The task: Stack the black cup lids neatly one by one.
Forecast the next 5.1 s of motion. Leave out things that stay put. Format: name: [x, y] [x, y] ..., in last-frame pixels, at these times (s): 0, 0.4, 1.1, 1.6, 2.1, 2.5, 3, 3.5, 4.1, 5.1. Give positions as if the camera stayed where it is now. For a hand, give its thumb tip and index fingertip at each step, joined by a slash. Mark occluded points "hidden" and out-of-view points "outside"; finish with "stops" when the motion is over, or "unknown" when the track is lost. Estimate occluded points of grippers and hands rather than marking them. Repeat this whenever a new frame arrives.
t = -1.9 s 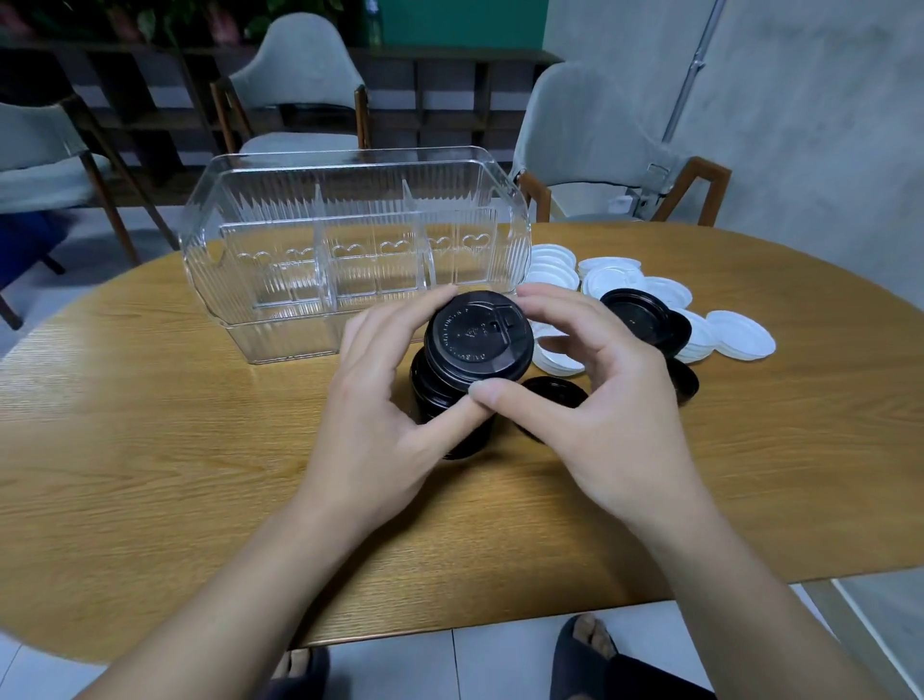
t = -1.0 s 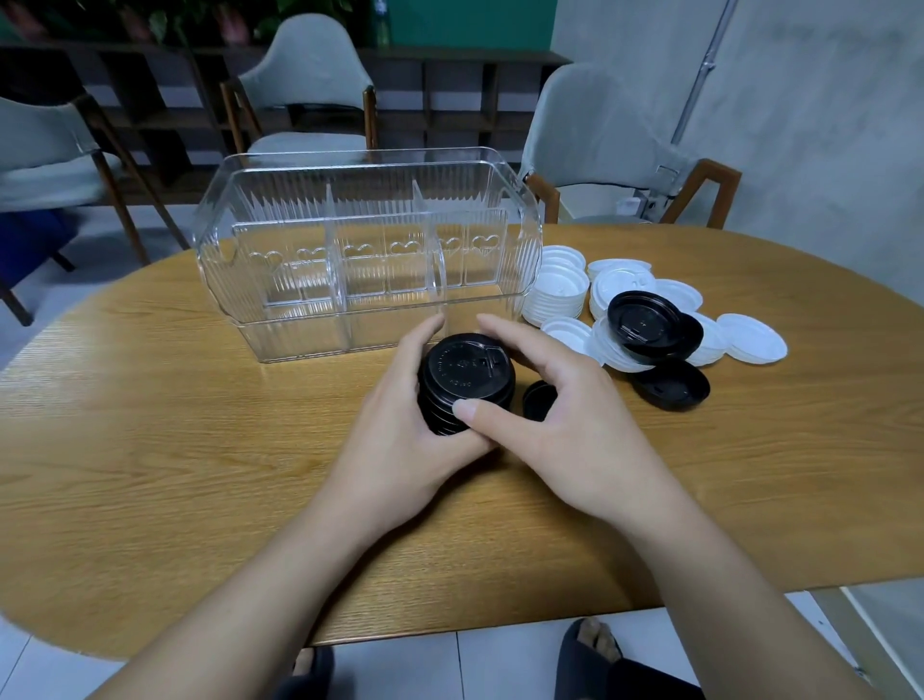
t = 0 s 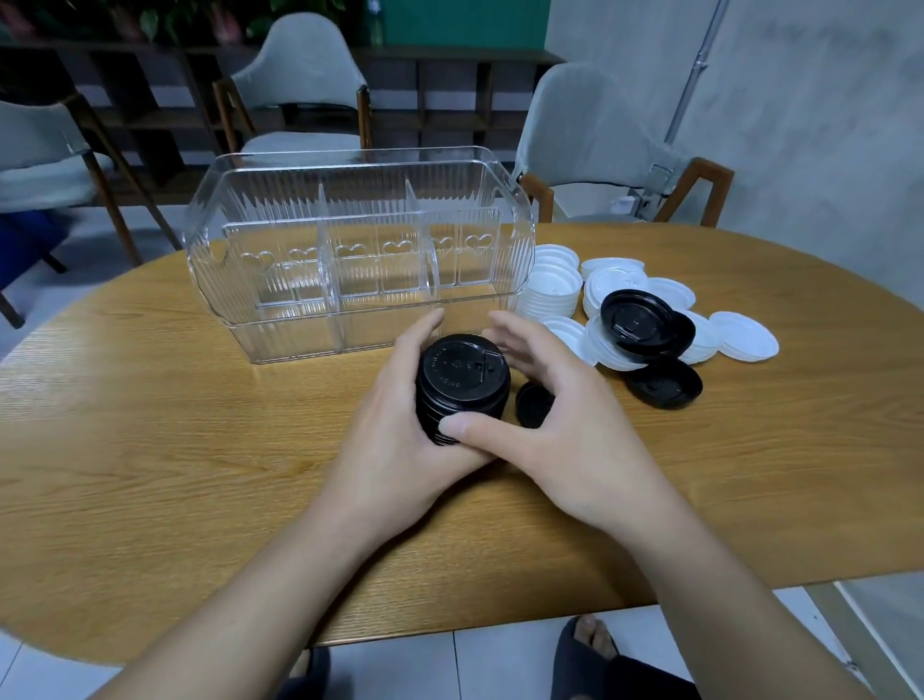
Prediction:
black cup lid: [537, 404] [555, 411] [543, 388] [527, 334] [474, 358] [470, 360] [470, 353] [462, 373] stops
black cup lid: [637, 318] [637, 318] [637, 318] [637, 318] [637, 318] [637, 318] [637, 318] [637, 318] [637, 318] [609, 330]
black cup lid: [673, 336] [673, 336] [673, 336] [673, 336] [673, 336] [673, 336] [673, 336] [673, 336] [673, 336] [640, 349]
white cup lid: [612, 345] [612, 345] [612, 345] [612, 345] [612, 345] [612, 345] [612, 345] [612, 345] [612, 345] [582, 352]
left hand: [506, 441]/[445, 316] [493, 395]/[465, 334] [483, 391]/[450, 324] [514, 416]/[448, 292] [505, 410]/[445, 316] [507, 404]/[433, 318] [503, 426]/[434, 314] [490, 432]/[440, 313] [483, 436]/[442, 315] [497, 405]/[481, 338]
right hand: [451, 428]/[490, 321] [535, 413]/[543, 393] [537, 396]/[549, 408] [587, 323]/[549, 325] [525, 359]/[514, 324] [459, 419]/[490, 315] [476, 387]/[475, 326] [478, 409]/[455, 353] [469, 422]/[482, 324] [599, 384]/[597, 354]

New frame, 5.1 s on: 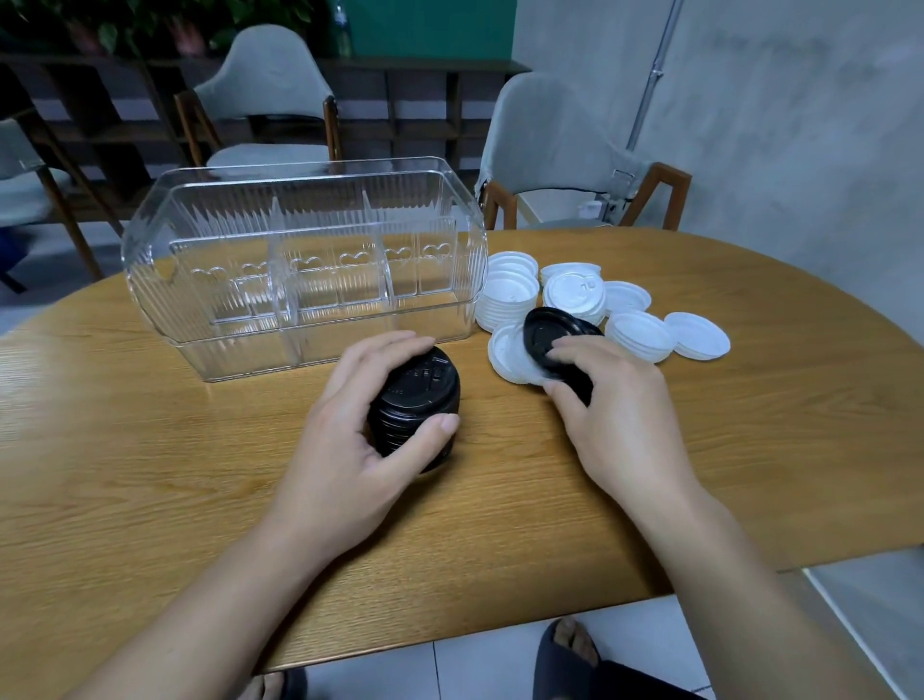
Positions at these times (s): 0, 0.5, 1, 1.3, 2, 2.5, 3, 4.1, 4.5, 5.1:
black cup lid: [557, 335] [499, 370] [511, 343] [500, 346] [420, 358] [418, 357] [401, 375] [388, 371] stops
black cup lid: [583, 354] [530, 401] [493, 402] [493, 402] [493, 402] [493, 402] [493, 402] [499, 400] [504, 401] [505, 396]
stack of black cup lids: [414, 410] [411, 413] [412, 413] [410, 410] [402, 412] [402, 412] [404, 409] [405, 405] [397, 400] [397, 401]
white cup lid: [531, 358] [473, 362] [461, 380] stops
white cup lid: [508, 352] [457, 342] [447, 341] stops
left hand: [446, 415]/[428, 348] [443, 417]/[426, 349] [441, 419]/[426, 349] [450, 421]/[417, 333] [435, 406]/[400, 305] [441, 446]/[373, 297] [442, 438]/[378, 315] [440, 434]/[388, 330] [434, 427]/[379, 326] [435, 426]/[378, 323]
right hand: [553, 389]/[551, 359] [502, 407]/[506, 400] [526, 364]/[532, 359] [539, 343]/[546, 305] [431, 410]/[463, 291] [417, 392]/[439, 316] [403, 412]/[415, 332] [467, 413]/[485, 366] [458, 436]/[504, 415] [481, 420]/[504, 430]

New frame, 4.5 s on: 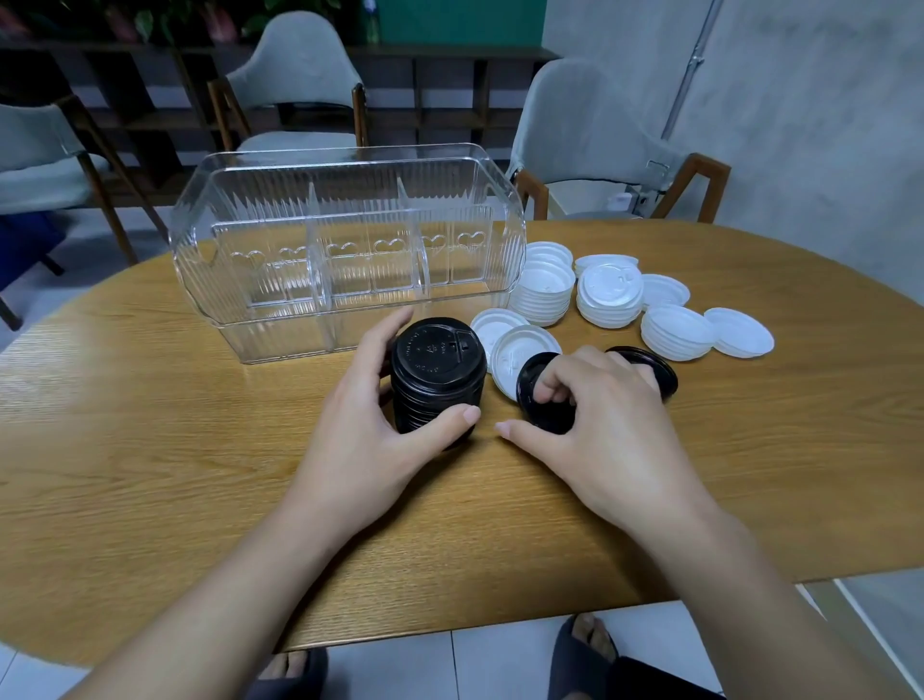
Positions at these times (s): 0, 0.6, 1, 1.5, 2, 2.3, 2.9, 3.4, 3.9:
black cup lid: [549, 391] [549, 386] [540, 326] [465, 333] [470, 351] [470, 331] [439, 354] stops
left hand: [472, 416]/[419, 312] [474, 415]/[418, 309] [485, 426]/[404, 291] [486, 399]/[424, 296] [469, 400]/[434, 309] [492, 431]/[405, 290] [474, 419]/[408, 301] [481, 426]/[404, 298] [479, 420]/[414, 312]
right hand: [495, 426]/[542, 407] [517, 411]/[542, 421] [553, 343]/[557, 365] [528, 347]/[508, 367] [465, 406]/[492, 296] [473, 355]/[489, 297] [441, 390]/[451, 318] [452, 399]/[448, 326] [442, 387]/[443, 322]

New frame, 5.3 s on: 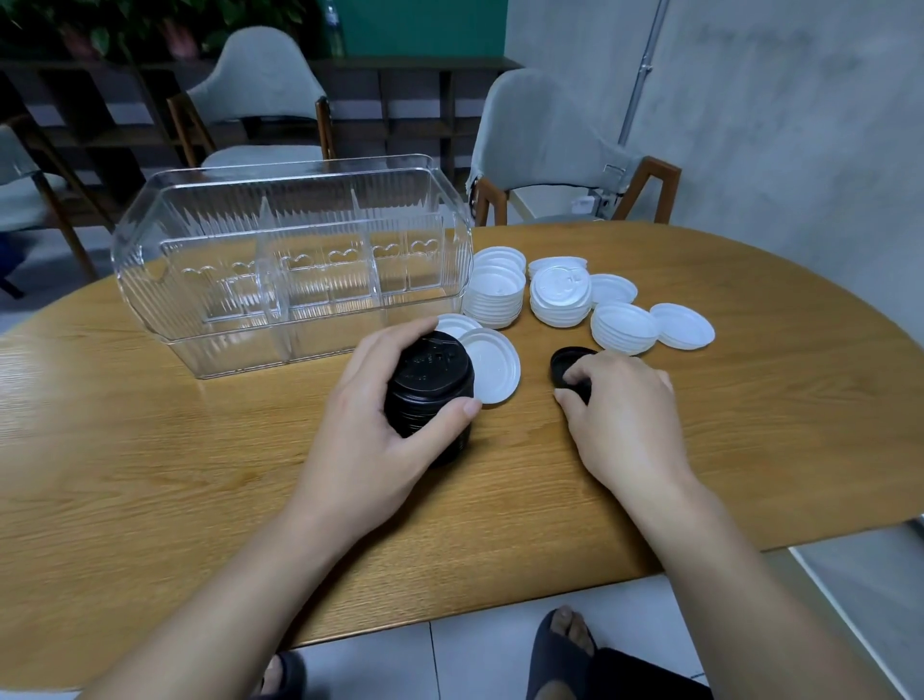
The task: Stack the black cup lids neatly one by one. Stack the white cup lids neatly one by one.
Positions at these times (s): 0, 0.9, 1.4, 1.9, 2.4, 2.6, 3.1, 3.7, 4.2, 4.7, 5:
black cup lid: [580, 372] [418, 308] [350, 330] [355, 327] [345, 364] [349, 364] [354, 363] [332, 363] [208, 335] stops
stack of black cup lids: [429, 400] [368, 404] [368, 404] [368, 404] [369, 401] [372, 400] [371, 402] [346, 399] [227, 372] stops
left hand: [467, 403]/[437, 327] [417, 403]/[348, 287] [394, 388]/[344, 295] [410, 417]/[327, 287] [402, 416]/[334, 306] [405, 418]/[333, 308] [402, 421]/[334, 308] [341, 438]/[324, 375] [216, 394]/[202, 359] [172, 383]/[112, 316] [327, 418]/[322, 373]
right hand: [562, 387]/[566, 379] [485, 309]/[466, 323] [424, 324]/[427, 293] [376, 356]/[399, 293] [363, 395]/[371, 325] [363, 399]/[371, 329] [355, 407]/[390, 317] [375, 393]/[357, 378] [253, 370]/[246, 360] [257, 379]/[288, 353] [355, 416]/[368, 386]

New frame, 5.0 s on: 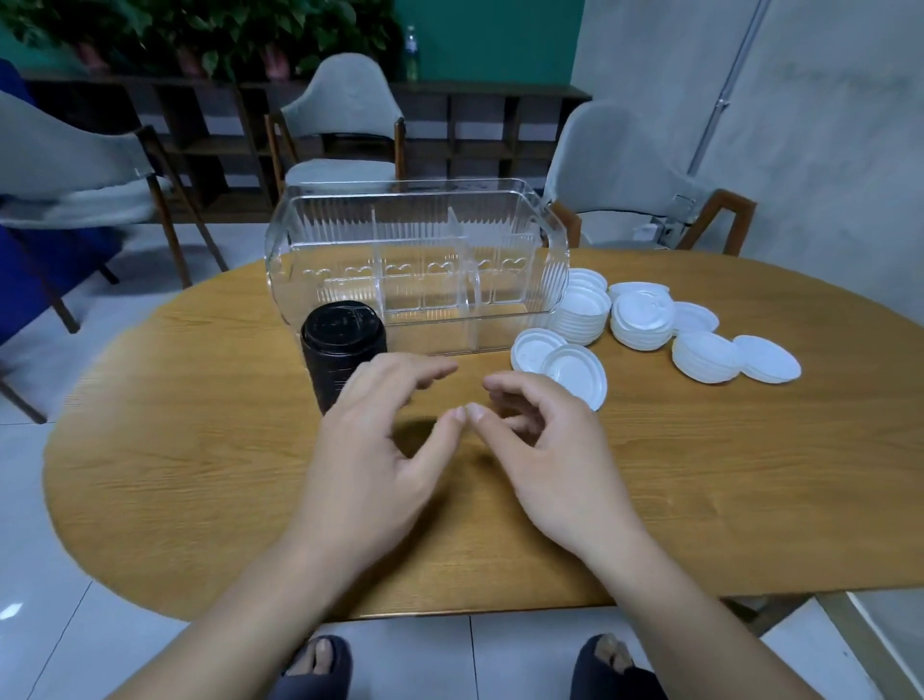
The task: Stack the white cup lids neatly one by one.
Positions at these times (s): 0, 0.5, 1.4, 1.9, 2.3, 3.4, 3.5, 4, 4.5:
white cup lid: [573, 377] [580, 376] [530, 376] [492, 422] [490, 427] [491, 435] stops
white cup lid: hidden hidden [580, 364] [580, 364] [580, 364] [497, 373] [496, 378] [514, 392] [495, 417]
left hand: [452, 412]/[451, 372] [526, 435]/[519, 398] [539, 438]/[503, 328] [513, 473]/[494, 389] [512, 469]/[487, 389] [513, 443]/[474, 341] [511, 438]/[475, 346] [513, 469]/[478, 343] [508, 476]/[453, 340]
right hand: [471, 413]/[481, 387] [537, 399]/[569, 390] [543, 384]/[540, 395] [513, 427]/[523, 414] [510, 439]/[518, 419] [531, 400]/[517, 397] [529, 404]/[516, 382] [518, 426]/[526, 369] [492, 452]/[497, 395]

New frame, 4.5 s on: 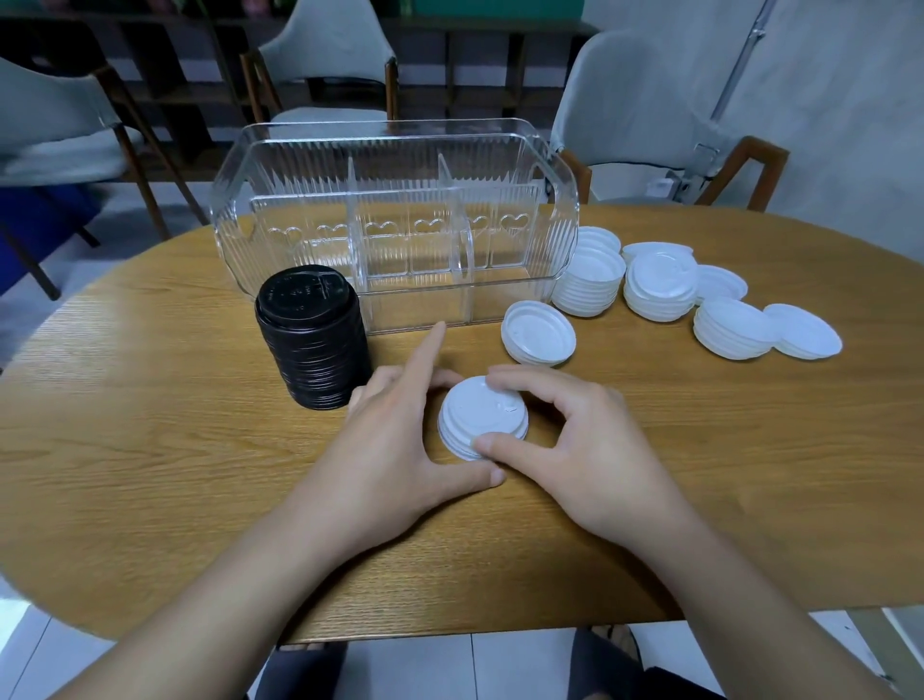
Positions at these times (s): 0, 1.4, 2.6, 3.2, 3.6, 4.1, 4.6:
white cup lid: [539, 332] [539, 332] [536, 340] [505, 345] [492, 370] [488, 387] [481, 409]
left hand: [502, 473]/[438, 313] [501, 448]/[474, 377] [497, 437]/[470, 371] [507, 424]/[458, 305] [509, 425]/[471, 338] [495, 439]/[458, 314] [494, 461]/[446, 319]
right hand: [483, 444]/[491, 377] [508, 453]/[509, 364] [536, 380]/[545, 379] [525, 369]/[535, 352] [486, 399]/[518, 326] [484, 430]/[502, 335] [474, 434]/[489, 371]

